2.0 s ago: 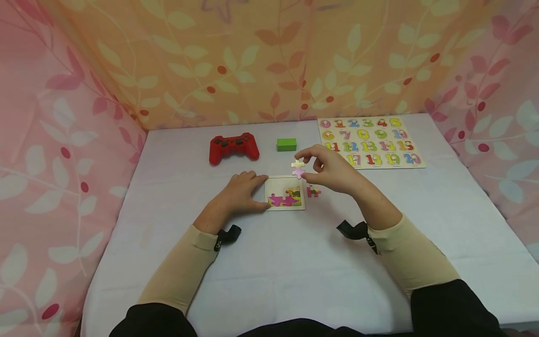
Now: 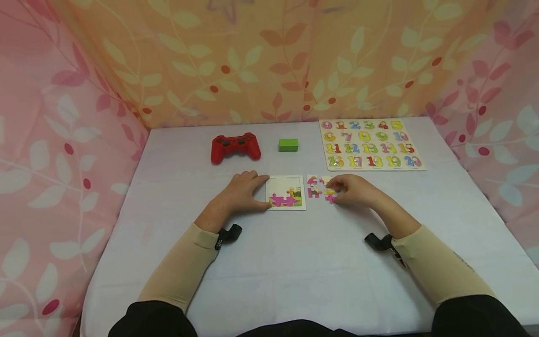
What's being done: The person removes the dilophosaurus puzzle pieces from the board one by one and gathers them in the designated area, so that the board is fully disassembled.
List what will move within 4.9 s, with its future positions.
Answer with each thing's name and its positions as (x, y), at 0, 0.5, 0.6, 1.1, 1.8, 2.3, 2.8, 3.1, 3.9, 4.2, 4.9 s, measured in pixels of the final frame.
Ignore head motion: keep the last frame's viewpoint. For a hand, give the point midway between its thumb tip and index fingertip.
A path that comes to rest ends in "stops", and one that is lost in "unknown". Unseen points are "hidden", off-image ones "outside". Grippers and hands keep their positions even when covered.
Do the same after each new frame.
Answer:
yellow and green jigsaw piece: (295, 193) (295, 193) (295, 193) (295, 193) (295, 193) (295, 193) (294, 193) (294, 192) (294, 191) (293, 184) (310, 173)
right hand: (331, 196) (330, 185) (328, 183) (313, 181) (294, 192) (297, 195) (296, 195) (296, 194) (295, 192) (296, 186) (315, 175)

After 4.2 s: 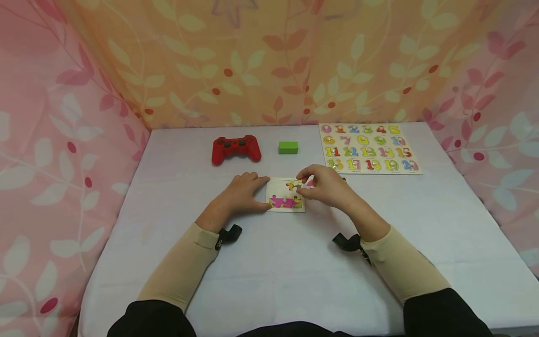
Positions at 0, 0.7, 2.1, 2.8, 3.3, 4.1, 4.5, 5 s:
yellow and green jigsaw piece: (294, 185) (311, 174) (343, 193) (344, 197) stops
right hand: (297, 187) (315, 177) (347, 194) (347, 199) (347, 185) (322, 175) (303, 176) (279, 188)

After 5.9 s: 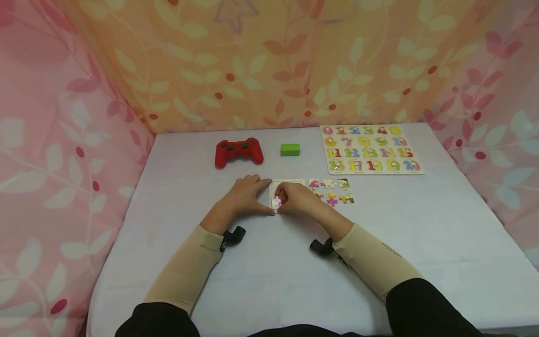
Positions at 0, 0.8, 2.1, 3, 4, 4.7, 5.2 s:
pink corner jigsaw piece: (277, 202) (278, 200) (323, 188) (317, 212) stops
right hand: (276, 205) (275, 202) (321, 189) (317, 215) (319, 201) (295, 194) (291, 206)

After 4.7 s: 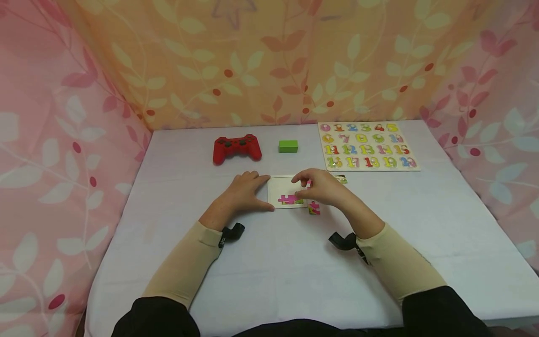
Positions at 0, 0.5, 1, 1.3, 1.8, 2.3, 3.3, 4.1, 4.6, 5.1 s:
pink edge jigsaw piece: (288, 199) (288, 199) (287, 199) (287, 199) (285, 200) (288, 195) (326, 193) (331, 208) stops
right hand: (293, 190) (289, 202) (289, 201) (289, 201) (291, 200) (293, 197) (332, 195) (336, 210) (339, 204) (326, 192)

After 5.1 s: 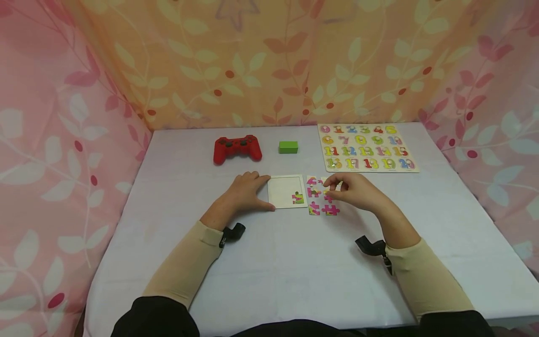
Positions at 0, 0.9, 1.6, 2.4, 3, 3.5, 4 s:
green and pink corner jigsaw piece: (298, 198) (299, 198) (298, 197) (297, 197) (339, 192) (349, 202) (346, 206)
right hand: (326, 193) (295, 199) (296, 199) (299, 199) (329, 196) (351, 204) (351, 208)

